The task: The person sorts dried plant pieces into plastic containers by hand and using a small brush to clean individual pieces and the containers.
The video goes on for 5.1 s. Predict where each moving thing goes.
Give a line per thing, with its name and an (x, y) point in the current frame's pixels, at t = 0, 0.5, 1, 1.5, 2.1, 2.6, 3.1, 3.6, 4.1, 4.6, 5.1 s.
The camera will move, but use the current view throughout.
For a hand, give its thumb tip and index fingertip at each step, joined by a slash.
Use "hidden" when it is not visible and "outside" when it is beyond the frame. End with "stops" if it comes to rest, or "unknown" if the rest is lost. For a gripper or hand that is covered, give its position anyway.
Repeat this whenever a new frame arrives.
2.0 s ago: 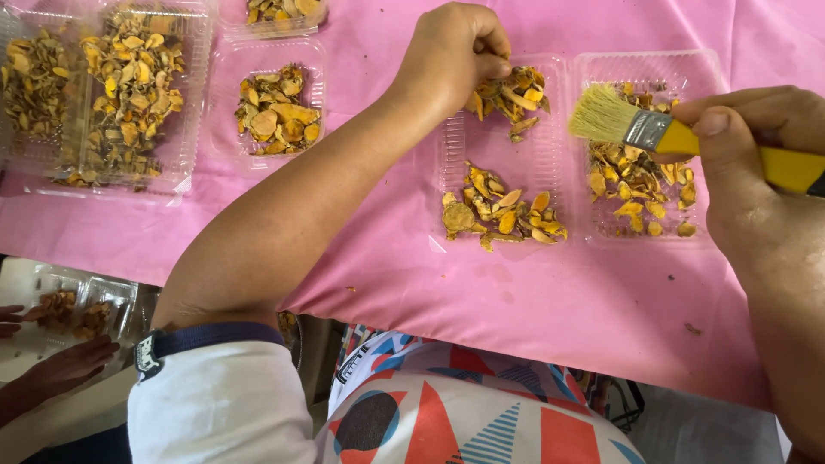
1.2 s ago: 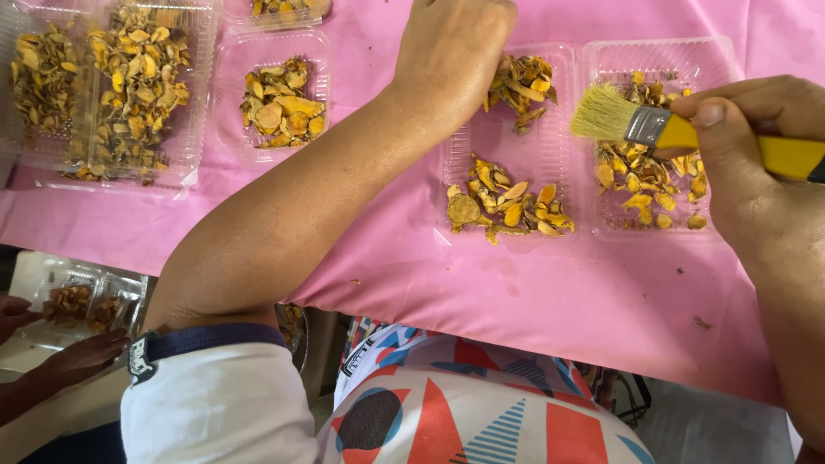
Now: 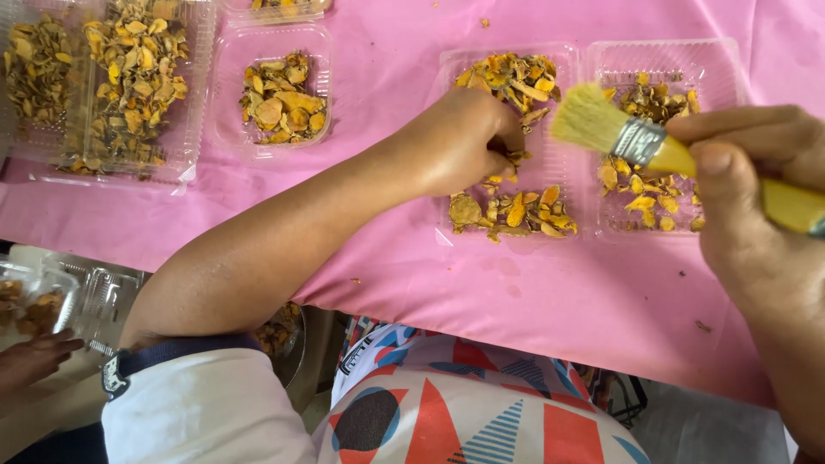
yellow-handled paintbrush: (696, 162) (665, 198) (687, 187) (678, 198) (679, 193) (679, 192) (660, 169) (670, 167) stops
pinch of dried yellow plant slices: (516, 157) (530, 131) (531, 131) (570, 60) hidden hidden hidden hidden hidden hidden hidden
left hand: (502, 169)/(519, 160) (531, 165)/(538, 155) (530, 156)/(543, 145) (570, 80)/(569, 79) (509, 51)/(537, 49) (530, 51)/(550, 42) (527, 207)/(534, 217) (541, 194)/(553, 190) (540, 178)/(541, 188) (521, 170)/(532, 192) (508, 176)/(519, 193)
right hand: (711, 145)/(688, 143) (643, 174)/(640, 181) (680, 157)/(669, 168) (649, 158)/(639, 171) (649, 154)/(641, 160) (646, 155)/(641, 161) (640, 137)/(664, 174) (645, 131)/(664, 164) (646, 130)/(658, 154) (647, 130)/(657, 158) (646, 135)/(654, 165)

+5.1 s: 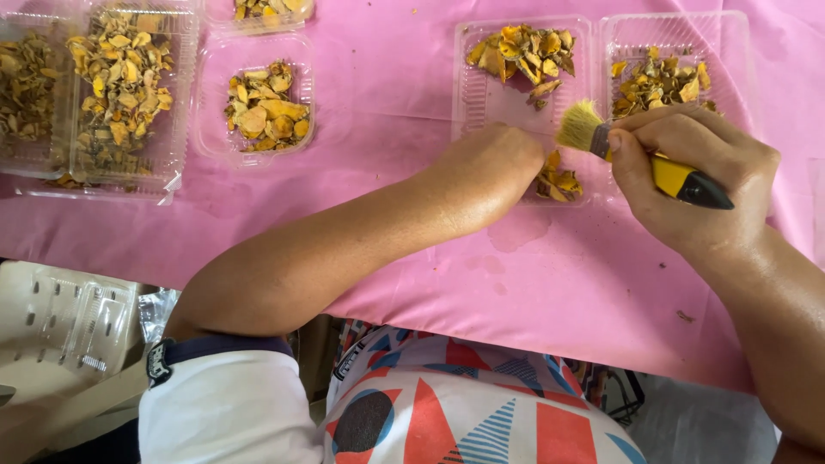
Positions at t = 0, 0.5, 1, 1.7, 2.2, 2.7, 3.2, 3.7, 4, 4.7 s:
yellow-handled paintbrush: (642, 160) (706, 158) (695, 154) (676, 179) (689, 171) (673, 166) (681, 167) (680, 172) (675, 172) (630, 205)
pinch of dried yellow plant slices: hidden (540, 119) (538, 122) (537, 123) (512, 23) (501, 56) hidden hidden hidden hidden
left hand: (493, 176)/(504, 192) (530, 130)/(534, 120) (542, 129)/(539, 114) (538, 129)/(545, 112) (514, 35)/(518, 20) (502, 74)/(477, 70) (434, 165)/(451, 175) (450, 178)/(465, 199) (461, 190)/(473, 194) (524, 141)/(531, 125)
right hand: (620, 130)/(630, 158) (711, 125)/(685, 125) (695, 106)/(680, 138) (662, 133)/(663, 174) (674, 122)/(684, 171) (653, 128)/(674, 172) (665, 125)/(672, 159) (662, 130)/(668, 163) (659, 134)/(665, 168) (604, 199)/(610, 191)

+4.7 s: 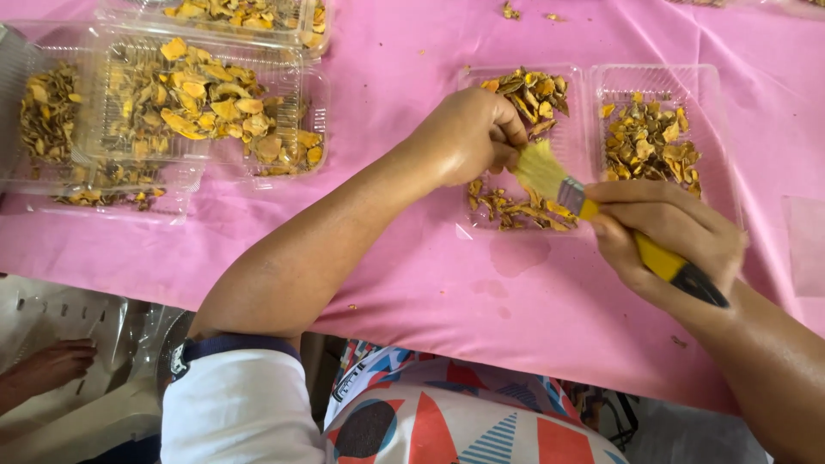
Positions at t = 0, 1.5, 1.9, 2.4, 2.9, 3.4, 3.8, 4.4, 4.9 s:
yellow-handled paintbrush: (619, 228) (707, 148) (696, 154) (660, 208) (682, 172) (702, 166) (697, 166) stops
dried yellow plant slice: (518, 156) (513, 93) (481, 88) (481, 88) (481, 88) hidden hidden hidden hidden
long dried tan plant slice: hidden (518, 183) (518, 176) (518, 165) (514, 140) (511, 115) (508, 96) (502, 102) (502, 102)
left hand: (519, 170)/(525, 156) (485, 93)/(492, 98) (489, 175)/(499, 189) (520, 181)/(539, 174) (510, 147)/(511, 163) (493, 64)/(500, 91) (487, 89)/(485, 110) (517, 211)/(521, 223) (518, 225)/(514, 214)
right hand: (595, 223)/(600, 215) (695, 108)/(688, 125) (674, 112)/(669, 125) (633, 174)/(634, 202) (675, 133)/(656, 142) (680, 124)/(676, 138) (676, 125)/(669, 142) (678, 118)/(669, 135) (674, 121)/(663, 142)

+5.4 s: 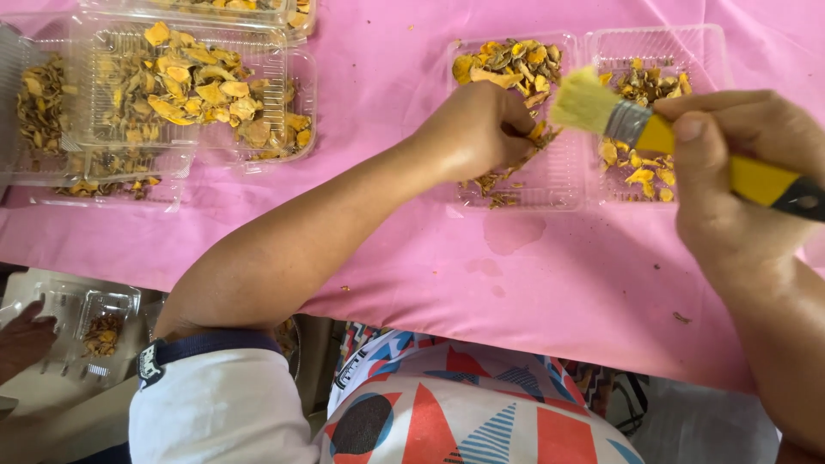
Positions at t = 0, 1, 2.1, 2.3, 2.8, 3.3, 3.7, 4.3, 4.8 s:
yellow-handled paintbrush: (696, 150) (673, 149) (686, 131) (687, 132) (639, 149) (636, 151) (631, 152) (628, 152) (659, 161)
pinch of dried yellow plant slices: (539, 137) (523, 132) (538, 81) hidden hidden hidden hidden hidden hidden
pinch of dried yellow plant slices: hidden hidden hidden hidden hidden hidden (493, 198) (490, 196) (517, 131)
left hand: (523, 147)/(526, 157) (525, 148)/(530, 144) (512, 84)/(513, 86) (503, 153)/(505, 169) (484, 185)/(491, 195) (470, 183)/(492, 205) (441, 188)/(469, 197) (436, 189)/(463, 192) (516, 151)/(529, 131)
right hand: (691, 111)/(676, 119) (661, 107)/(650, 129) (673, 88)/(671, 119) (666, 88)/(666, 117) (623, 122)/(625, 139) (618, 125)/(620, 139) (616, 128)/(616, 142) (614, 131)/(615, 141) (657, 132)/(654, 150)

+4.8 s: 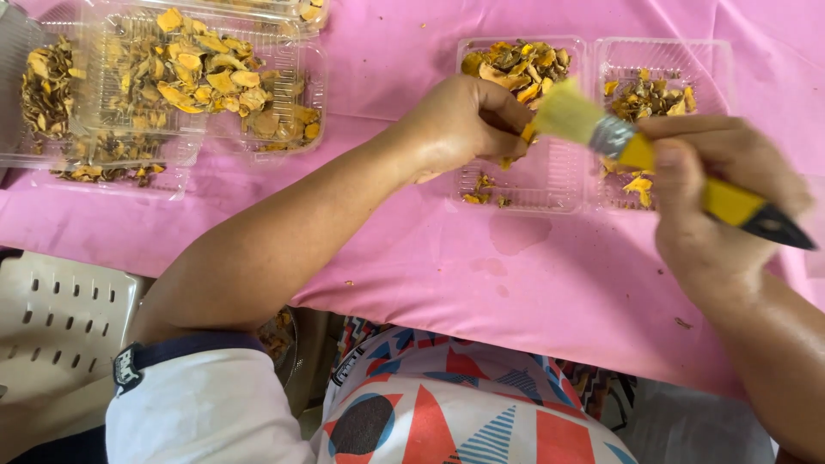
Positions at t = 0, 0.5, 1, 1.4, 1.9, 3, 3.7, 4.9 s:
yellow-handled paintbrush: (670, 168) (650, 188) (654, 170) (647, 169) (641, 167) (632, 172) (626, 173) (621, 175)
pinch of dried yellow plant slices: (526, 134) (524, 122) (522, 38) hidden hidden hidden hidden hidden
left hand: (524, 153)/(538, 134) (524, 132)/(526, 111) (498, 54)/(497, 52) (485, 76)/(498, 64) (473, 177)/(481, 195) (438, 178)/(451, 202) (445, 196)/(476, 218) (422, 215)/(451, 190)
right hand: (670, 139)/(665, 157) (637, 147)/(629, 168) (646, 134)/(636, 146) (633, 134)/(632, 153) (625, 139)/(628, 159) (615, 144)/(617, 159) (612, 145)/(613, 160) (610, 146)/(609, 157)

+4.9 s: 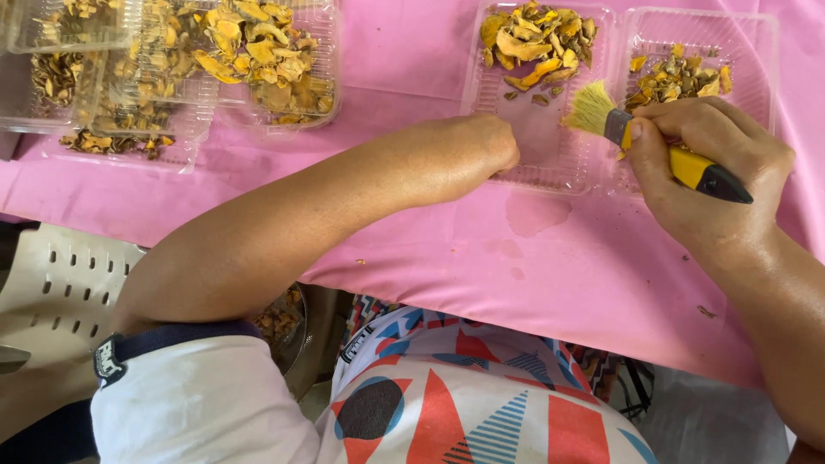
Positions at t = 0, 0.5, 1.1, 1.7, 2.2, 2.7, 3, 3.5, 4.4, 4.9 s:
yellow-handled paintbrush: (655, 148) (651, 150) (652, 150) (669, 157) (697, 121) (684, 147) (685, 192) (824, 194) (767, 72) outside
clear plastic clamshell container with dried pieces: (608, 102) (608, 102) (608, 102) (608, 102) (608, 102) (608, 102) (608, 102) (662, 124) (661, 64) (661, 64)
pinch of small dried plant bits: hidden hidden hidden (529, 115) (559, 73) hidden hidden hidden hidden hidden
left hand: (445, 187)/(478, 161) (457, 163)/(474, 182) (457, 167)/(484, 184) (528, 122)/(533, 120) (564, 66)/(557, 61) (508, 7)/(546, 6) (460, 16)/(474, 6) (502, 156)/(503, 154) (578, 170)/(598, 168) (593, 180)/(609, 180)
right hand: (646, 119)/(643, 130) (643, 120)/(639, 133) (643, 120)/(638, 135) (659, 126)/(655, 126) (686, 84)/(679, 92) (665, 107)/(660, 124) (652, 162)/(651, 170) (776, 176)/(787, 170) (741, 87)/(740, 58) (808, 48)/(799, 28)

